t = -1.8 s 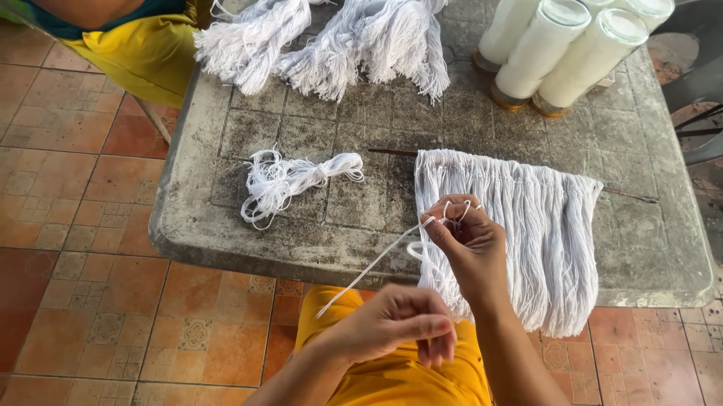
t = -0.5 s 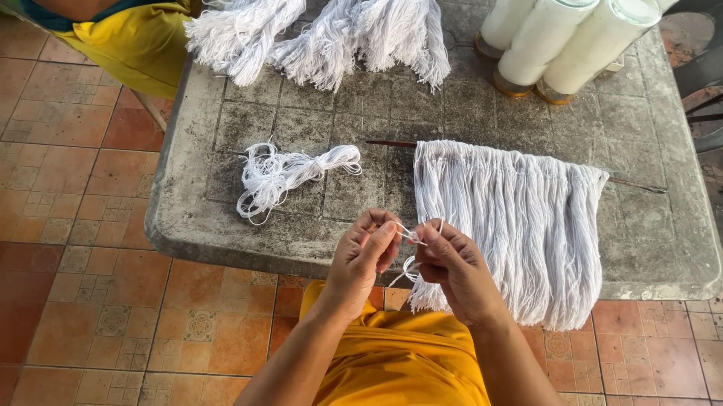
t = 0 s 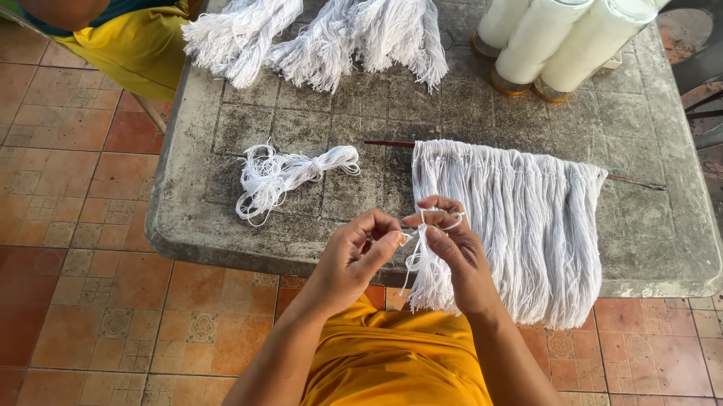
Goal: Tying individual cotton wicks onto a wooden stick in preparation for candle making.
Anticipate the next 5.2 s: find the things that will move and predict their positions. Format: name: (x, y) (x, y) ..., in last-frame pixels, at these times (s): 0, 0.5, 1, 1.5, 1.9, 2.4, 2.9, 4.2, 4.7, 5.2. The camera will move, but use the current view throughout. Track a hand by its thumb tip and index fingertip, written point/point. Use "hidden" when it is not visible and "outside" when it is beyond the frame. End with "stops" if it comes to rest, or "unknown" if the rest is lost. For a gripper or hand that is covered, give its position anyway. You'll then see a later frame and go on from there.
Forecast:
small bundle of white cotton wicks: (291, 173) (291, 173) (291, 173) (291, 173) (291, 173) (272, 174) (278, 170) (292, 171) stops
bunch of knotted white cotton wicks: (421, 233) (415, 236) (438, 229) (434, 227) (423, 226) (396, 197) (386, 159) (494, 203) (415, 240) (413, 240)
white cotton wick strand: hidden hidden hidden hidden hidden hidden (353, 168) (406, 213) stops
left hand: (397, 236)/(402, 240) (394, 229)/(396, 230) (433, 241)/(426, 235) (425, 239)/(417, 239) (410, 226)/(411, 218) (327, 178)/(327, 169) (329, 177)/(330, 166) (335, 220)/(337, 209) (316, 221)/(314, 213) (314, 219)/(307, 218)
right hand: (431, 228)/(407, 223) (408, 243)/(405, 250) (451, 213)/(420, 203) (457, 202)/(442, 199) (444, 198)/(419, 187) (393, 167)/(389, 160) (359, 177)/(366, 178) (482, 202)/(478, 192) (339, 235)/(344, 221) (336, 234)/(340, 219)

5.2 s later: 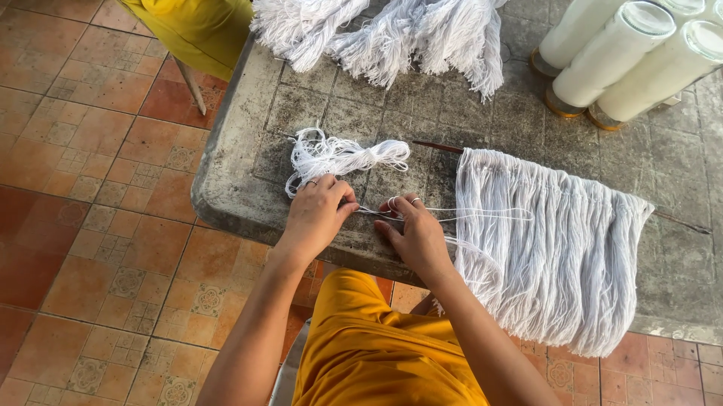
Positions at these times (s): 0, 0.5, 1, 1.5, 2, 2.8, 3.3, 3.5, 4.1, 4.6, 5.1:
bunch of knotted white cotton wicks: (452, 241) (453, 246) (496, 204) (558, 242) (471, 204) (499, 207) (483, 243) (484, 242) (473, 224) (489, 220) (505, 230)
white cotton wick strand: (443, 213) (445, 214) (450, 212) (461, 224) (435, 224) (444, 238) (471, 227) (473, 223) (460, 221) (467, 226) (464, 219)
left hand: (356, 207)/(349, 205) (359, 219)/(348, 219) (430, 233)/(444, 237) (400, 205)/(409, 206) (425, 247)/(429, 248) (492, 305)/(487, 305) (466, 222)/(468, 220) (463, 228)/(467, 227) (453, 218)/(455, 223) (463, 217)/(459, 220) (450, 208)/(449, 221)
right hand: (376, 224)/(382, 211) (386, 210)/(373, 222) (453, 200)/(457, 202) (628, 208)/(601, 231) (430, 215)/(431, 203) (473, 213)/(478, 211) (470, 227)/(477, 232) (470, 224)/(475, 236) (483, 224)/(459, 220) (484, 221)/(464, 211) (471, 226)/(466, 227)

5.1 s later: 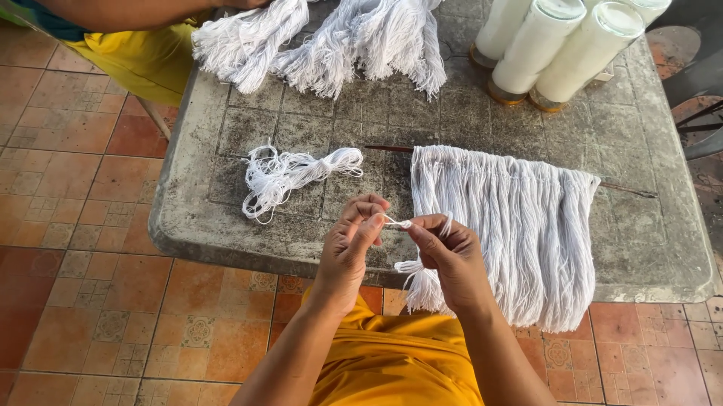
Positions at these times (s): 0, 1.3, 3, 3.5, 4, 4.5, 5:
bunch of knotted white cotton wicks: (445, 228) (440, 224) (402, 175) (457, 196) (498, 192) (406, 233) (399, 225)
white cotton wick strand: hidden hidden (346, 183) (412, 217) (390, 213) (399, 212) (419, 217)
left hand: (381, 215)/(384, 228) (415, 235)/(412, 236) (326, 178)/(329, 172) (402, 212)/(426, 195) (297, 211)/(298, 205) (331, 237)/(327, 237) (347, 223)/(352, 221)
right hand: (412, 229)/(409, 229) (505, 207)/(422, 173) (377, 199)/(381, 201) (415, 209)/(417, 205) (454, 200)/(456, 200) (340, 219)/(347, 217) (362, 235)/(366, 231)

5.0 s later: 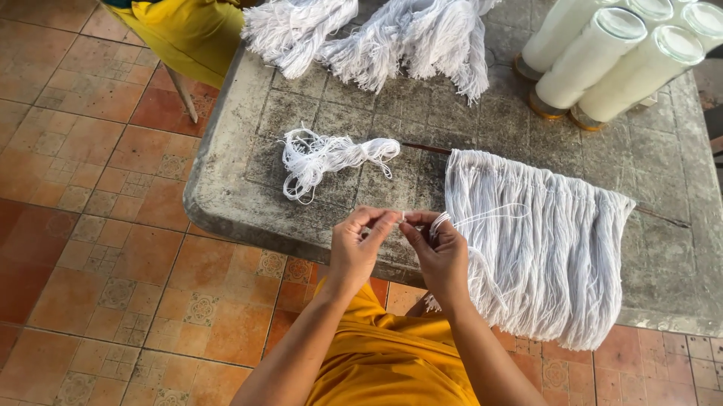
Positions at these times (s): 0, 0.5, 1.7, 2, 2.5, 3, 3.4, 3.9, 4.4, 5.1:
bunch of knotted white cotton wicks: (441, 223) (449, 229) (444, 234) (527, 209) (442, 209) (460, 202) (455, 213) (486, 217) (484, 226) (473, 228)
white cotton wick strand: (463, 218) (470, 216) (468, 221) (449, 208) (414, 213) (423, 217) (423, 236) (416, 250) (449, 235) (449, 234)
left hand: (390, 216)/(393, 214) (409, 226)/(406, 224) (395, 214)/(410, 206) (401, 229)/(414, 233) (403, 218)/(406, 219) (415, 223)/(402, 204) (422, 251)/(423, 251) (448, 256)/(451, 249) (445, 227)/(438, 229) (441, 224)/(438, 227)
right hand: (402, 230)/(407, 226) (413, 226)/(413, 225) (409, 237)/(409, 234) (495, 196)/(498, 204) (410, 221)/(417, 209) (427, 212)/(430, 208) (419, 228)/(418, 224) (447, 229)/(448, 225) (449, 233)/(453, 233) (459, 230)/(451, 235)

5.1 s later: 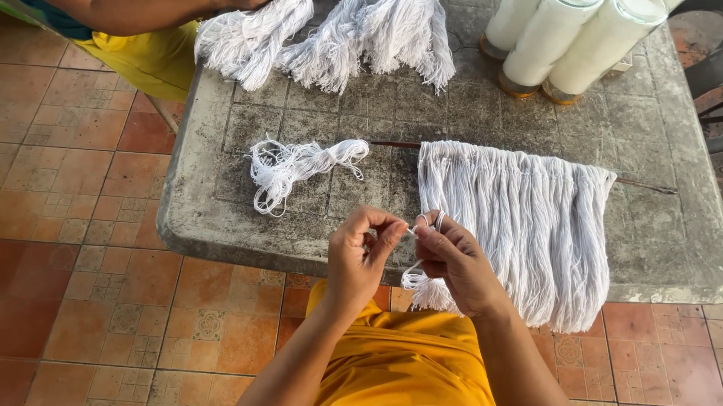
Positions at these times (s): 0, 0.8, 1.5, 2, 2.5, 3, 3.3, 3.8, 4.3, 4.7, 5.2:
bunch of knotted white cotton wicks: (437, 223) (445, 232) (437, 236) (443, 229) (438, 225) (443, 222) (436, 220) (382, 195) (381, 197) (375, 198) (495, 344)
white cotton wick strand: hidden hidden hidden hidden hidden hidden hidden hidden hidden (362, 168) (402, 297)
left hand: (400, 224)/(399, 227) (404, 220)/(398, 232) (399, 220)/(397, 226) (430, 235)/(419, 230) (421, 256)/(419, 250) (428, 249)/(418, 212) (409, 247)/(413, 251) (331, 161)/(338, 155) (330, 165)/(342, 159) (337, 166)/(346, 159) (336, 164)/(343, 149)
right hand: (423, 227)/(417, 233) (419, 232)/(410, 241) (423, 237)/(424, 245) (468, 208)/(415, 205) (474, 202)/(424, 181) (442, 219)/(405, 206) (477, 187)/(433, 179) (381, 182)/(384, 179) (360, 169)/(363, 162) (367, 176)/(375, 168) (487, 353)/(500, 380)

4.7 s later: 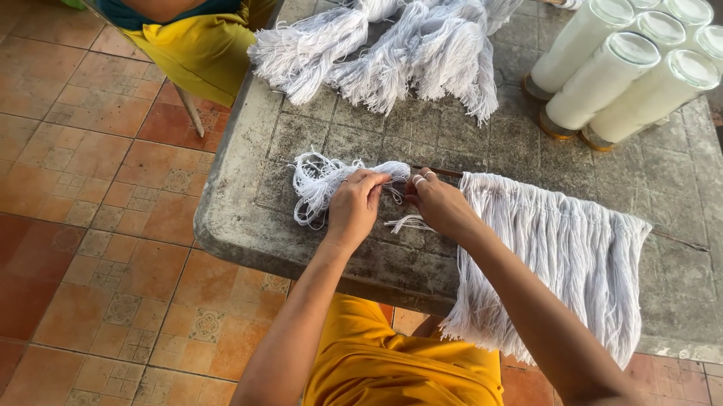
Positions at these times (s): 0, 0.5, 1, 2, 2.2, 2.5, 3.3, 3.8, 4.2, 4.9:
bunch of knotted white cotton wicks: (412, 222) (573, 398) (544, 295) (466, 265) (470, 266) (481, 261) (481, 261) (481, 259) (494, 276) (603, 265)
white cotton wick strand: (402, 192) (470, 337) (470, 237) (418, 238) (426, 238) (429, 244) (431, 237) (432, 237) (451, 271) (505, 239)
left hand: (380, 187)/(389, 181) (380, 185)/(389, 172) (398, 244)/(409, 230) (416, 254)/(413, 254) (428, 263)/(426, 259) (440, 274)/(436, 268) (441, 261)/(437, 260) (448, 272)/(446, 268) (436, 277)/(437, 291) (418, 259)/(429, 258)
right hand: (408, 200)/(415, 193) outside (550, 237)/(557, 236) (421, 264)/(424, 259) (425, 261)/(426, 252) (437, 261)/(438, 261) (446, 256)/(443, 260) (448, 249)/(440, 257) (501, 235)/(493, 249) (590, 229)/(598, 245)

